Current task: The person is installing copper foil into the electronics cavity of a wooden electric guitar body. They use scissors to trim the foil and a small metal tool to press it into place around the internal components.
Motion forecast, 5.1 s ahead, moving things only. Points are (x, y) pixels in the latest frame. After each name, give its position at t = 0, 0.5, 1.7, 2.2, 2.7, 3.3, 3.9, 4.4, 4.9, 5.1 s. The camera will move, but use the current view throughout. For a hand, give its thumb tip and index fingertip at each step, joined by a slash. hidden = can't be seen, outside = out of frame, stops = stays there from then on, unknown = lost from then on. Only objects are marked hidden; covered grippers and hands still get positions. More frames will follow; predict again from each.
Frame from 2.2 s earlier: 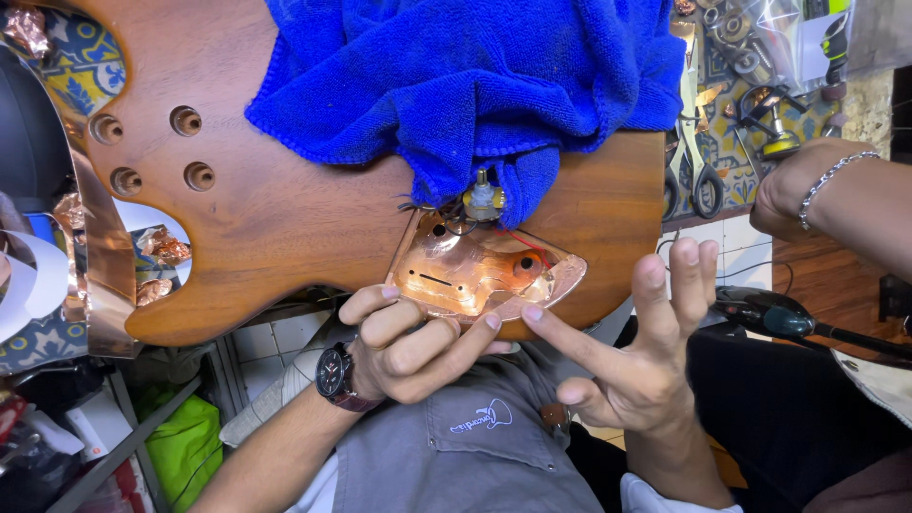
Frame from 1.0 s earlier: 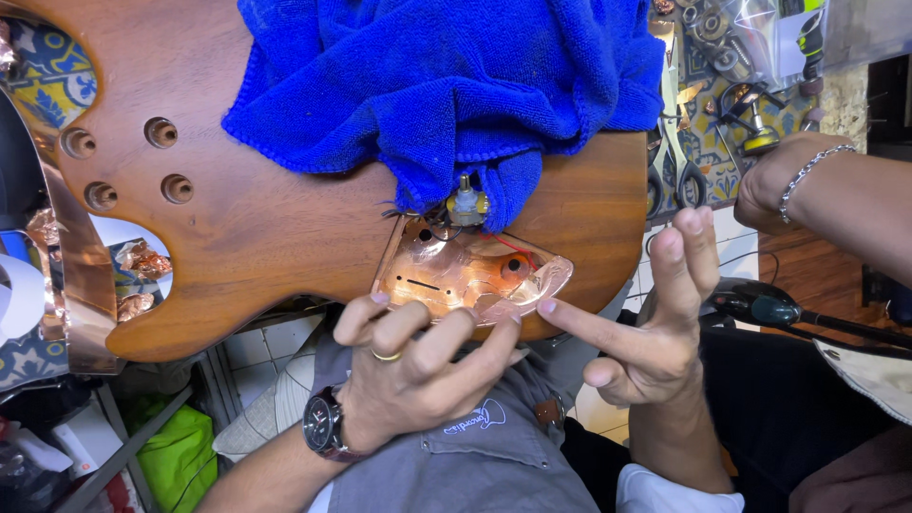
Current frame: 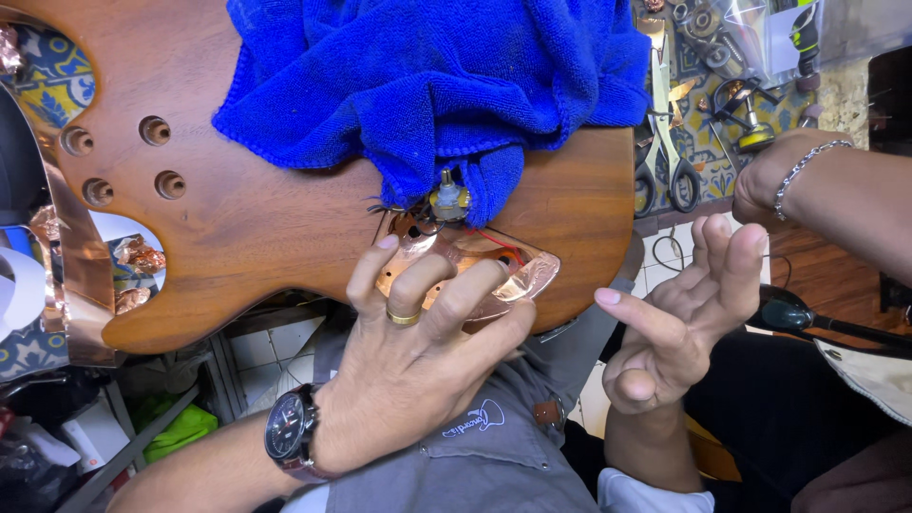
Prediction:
left hand: (485, 314)/(538, 302) (515, 286)/(494, 273) (535, 273)/(495, 257) (521, 274)/(493, 259) (528, 271)/(488, 268) (519, 272)/(482, 268) (517, 275)/(482, 272) (501, 278)/(482, 270) (505, 276)/(480, 272) (494, 282)/(472, 280)
right hand: (646, 394)/(598, 297) (668, 403)/(624, 307) (674, 418)/(622, 316) (671, 416)/(616, 315) (564, 354)/(525, 278) (576, 364)/(548, 265) (563, 355)/(542, 259) (518, 348)/(533, 248) outside/(520, 405) outside/(488, 346)

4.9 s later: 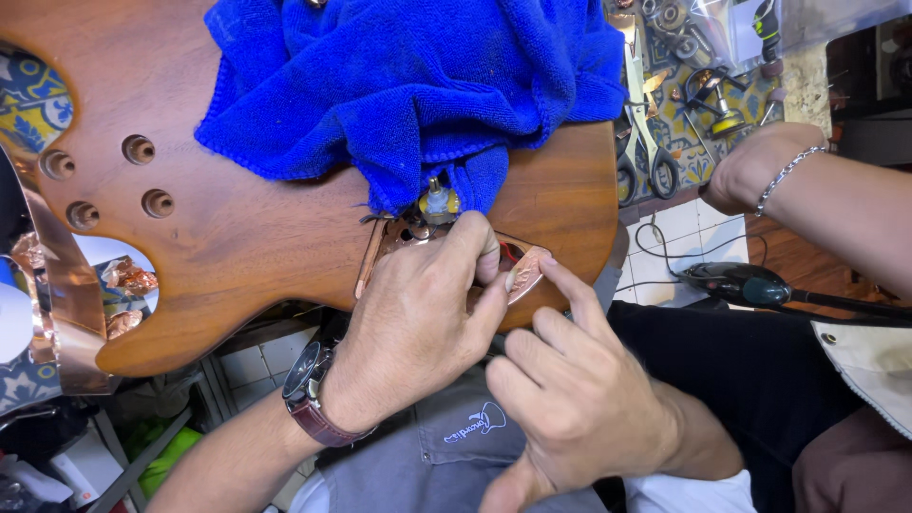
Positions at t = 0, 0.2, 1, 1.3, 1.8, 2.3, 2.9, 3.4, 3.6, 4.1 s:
thin metal cutter blade: (700, 137) (700, 137) (700, 137) (700, 137) hidden hidden (717, 166) (660, 304) (661, 313) (651, 318)
left hand: (505, 273)/(481, 271) (494, 279)/(474, 280) (533, 283)/(482, 278) (506, 283)/(478, 277) (529, 275)/(475, 280) (517, 283)/(476, 281) (477, 279)/(473, 281) (495, 273)/(482, 274) (490, 271)/(483, 273) (468, 271)/(469, 265)
right hand: outside/(529, 396) (456, 511)/(494, 342) (664, 431)/(593, 375) (669, 249)/(650, 266) (704, 137)/(689, 150) (695, 134)/(694, 138) (742, 142)/(749, 138) (669, 296)/(648, 290) (657, 322)/(658, 302) (616, 312)/(640, 292)

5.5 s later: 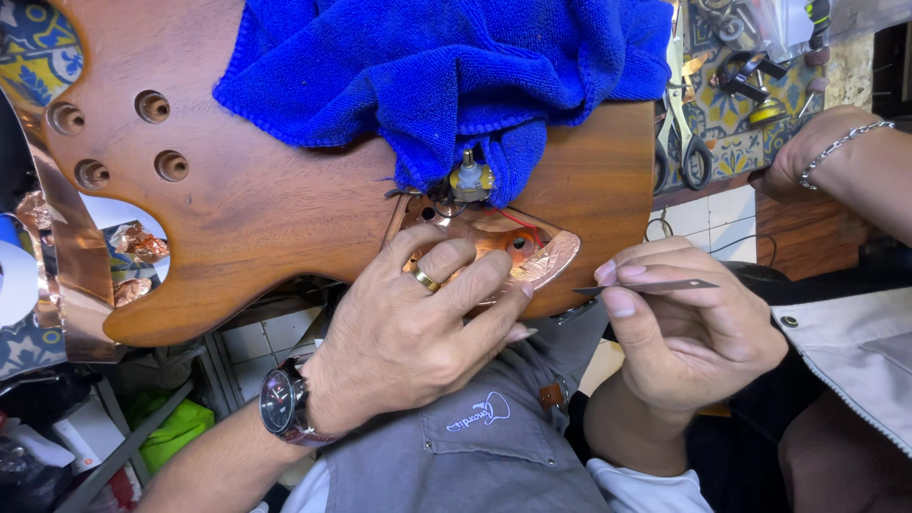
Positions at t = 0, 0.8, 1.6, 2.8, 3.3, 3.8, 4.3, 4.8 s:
thin metal cutter blade: (646, 286) (681, 303) (568, 270) (555, 261) (556, 260) (567, 273) stops
left hand: (536, 318)/(519, 287) (478, 291)/(525, 279) (494, 301)/(514, 293) (481, 301)/(508, 289) (478, 300)/(502, 292) (478, 301)/(499, 294) (483, 304)/(503, 292) (467, 305)/(502, 292)
right hand: (612, 283)/(634, 280) (644, 300)/(665, 286) (546, 264)/(568, 268) (536, 255)/(560, 262) (533, 250)/(554, 261) (549, 271)/(559, 261) (546, 276)/(552, 268) (540, 275)/(546, 271)

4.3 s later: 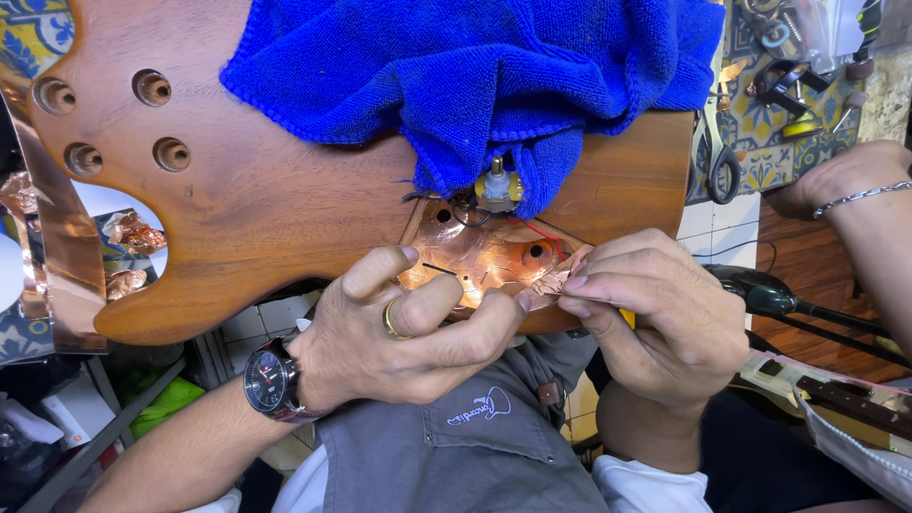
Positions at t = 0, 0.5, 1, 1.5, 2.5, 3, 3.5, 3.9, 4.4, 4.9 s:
thin metal cutter blade: (584, 296) (581, 297) (581, 287) (598, 297) (615, 303) (593, 309) (591, 312) (621, 304) (612, 310) (630, 298)
left hand: (496, 322)/(516, 308) (479, 322)/(515, 307) (474, 328)/(516, 310) (493, 328)/(512, 314) (504, 324)/(510, 315) (482, 322)/(511, 313) stops
right hand: (564, 296)/(571, 286) (558, 293)/(564, 288) (557, 280)/(569, 279) (570, 291)/(580, 286) (581, 293)/(594, 287) (572, 300)/(582, 292) (566, 302)/(580, 299) (583, 299)/(602, 289) (590, 310)/(582, 297) (626, 303)/(604, 286)

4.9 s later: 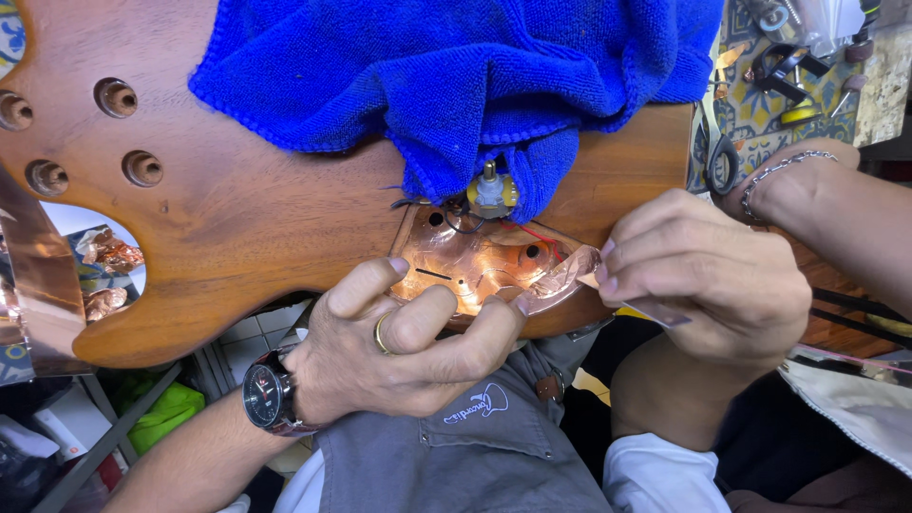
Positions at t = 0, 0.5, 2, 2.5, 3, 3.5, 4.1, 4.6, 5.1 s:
thin metal cutter blade: (633, 301) (621, 312) (628, 312) (615, 320) (650, 267) (645, 258) (648, 256) (636, 252) (643, 262)
left hand: (479, 336)/(509, 324) (467, 342)/(509, 324) (464, 347)/(508, 323) (467, 345)/(512, 323) (461, 341)/(504, 321) (454, 348)/(504, 327) (460, 346)/(510, 326) (462, 343)/(514, 325) (456, 349)/(505, 327)
right hand: (628, 306)/(605, 288) (613, 312)/(593, 303) (640, 309)/(599, 307) (636, 309)/(590, 310) (621, 257)/(641, 271) (617, 250)/(645, 265) (622, 245)/(648, 266) (615, 242)/(636, 261) (620, 251)/(644, 273)

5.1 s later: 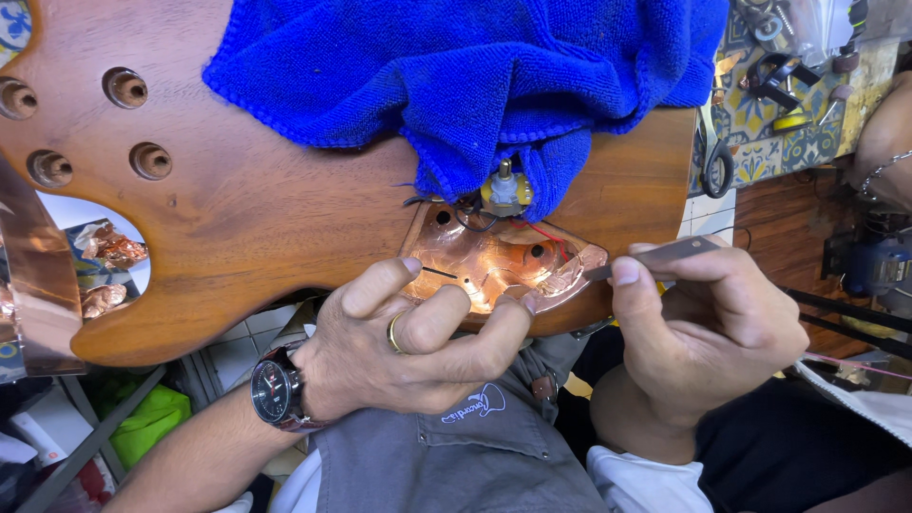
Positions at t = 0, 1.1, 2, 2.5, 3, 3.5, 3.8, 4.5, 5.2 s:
thin metal cutter blade: (650, 259) (643, 237) (714, 265) (699, 263) (801, 222) (764, 164) (761, 146) (749, 142) (784, 134)
small copper foil scrap: hidden hidden hidden (568, 270) (571, 311) (575, 361) (590, 352) (574, 326) (560, 330)
left hand: (467, 344)/(515, 323) (474, 341)/(522, 320) (556, 281)/(522, 284) (544, 274)/(530, 282) (545, 325)/(546, 302) (536, 342)/(563, 340) (565, 340)/(582, 334) (561, 334)/(570, 311) (526, 338)/(553, 310)
right hand: (626, 249)/(650, 270) (621, 231)/(642, 253) (668, 254)/(697, 267) (654, 251)/(677, 265) (770, 232)/(785, 214) (752, 169)/(784, 157) (750, 154)/(771, 145) (755, 153)/(760, 141) (536, 330)/(547, 298)

